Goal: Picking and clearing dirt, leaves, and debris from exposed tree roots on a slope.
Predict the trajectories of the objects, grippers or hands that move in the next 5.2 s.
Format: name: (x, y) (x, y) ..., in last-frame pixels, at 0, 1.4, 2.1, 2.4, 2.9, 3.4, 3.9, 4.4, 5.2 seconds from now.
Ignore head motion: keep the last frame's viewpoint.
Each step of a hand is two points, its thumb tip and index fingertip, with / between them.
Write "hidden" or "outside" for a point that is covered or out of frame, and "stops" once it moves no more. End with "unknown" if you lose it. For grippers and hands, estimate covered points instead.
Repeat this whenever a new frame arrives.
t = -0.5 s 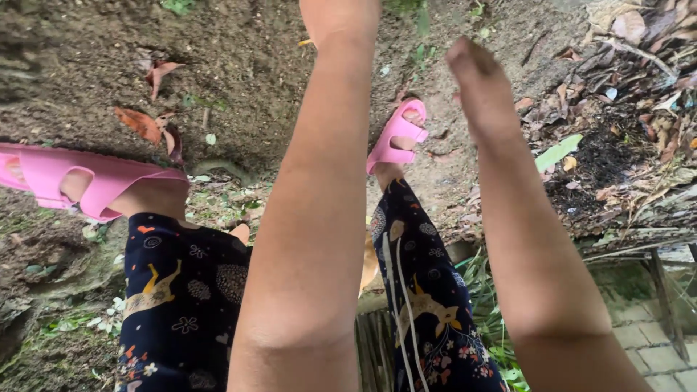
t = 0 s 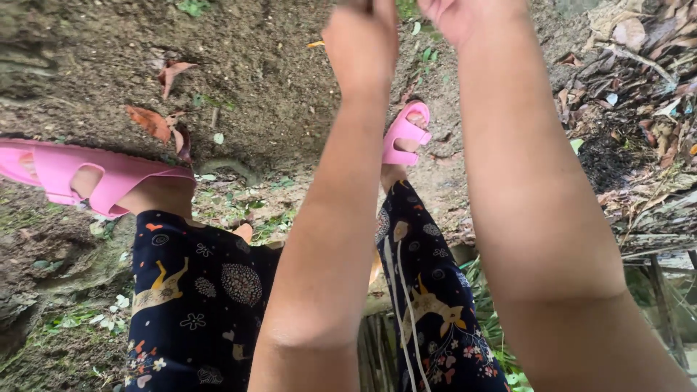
left hand: outside/(381, 8) (110, 140)/(117, 140) outside outside/(40, 172) outside unknown
right hand: outside (133, 57)/(137, 37) outside outside outside outside outside outside unknown

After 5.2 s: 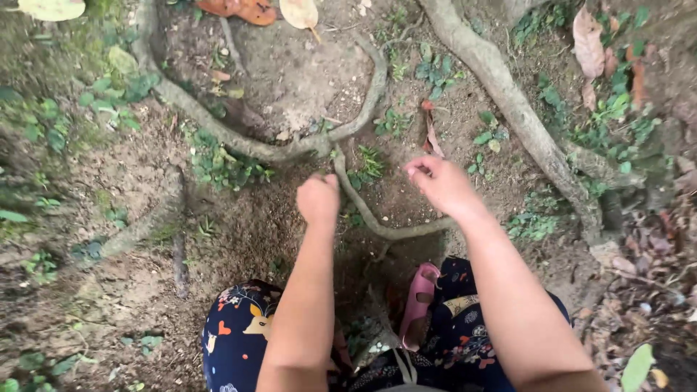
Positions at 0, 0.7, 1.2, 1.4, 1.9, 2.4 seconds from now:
left hand: (326, 177)/(330, 185) (358, 156)/(356, 156) (351, 154)/(357, 153) (363, 166)/(372, 154) (363, 156)/(351, 163) (345, 171)/(336, 163)
right hand: (410, 174)/(409, 171) (439, 168)/(437, 162) (429, 174)/(428, 168) (427, 179)/(427, 172) (444, 178)/(441, 172) (445, 180)/(445, 173)

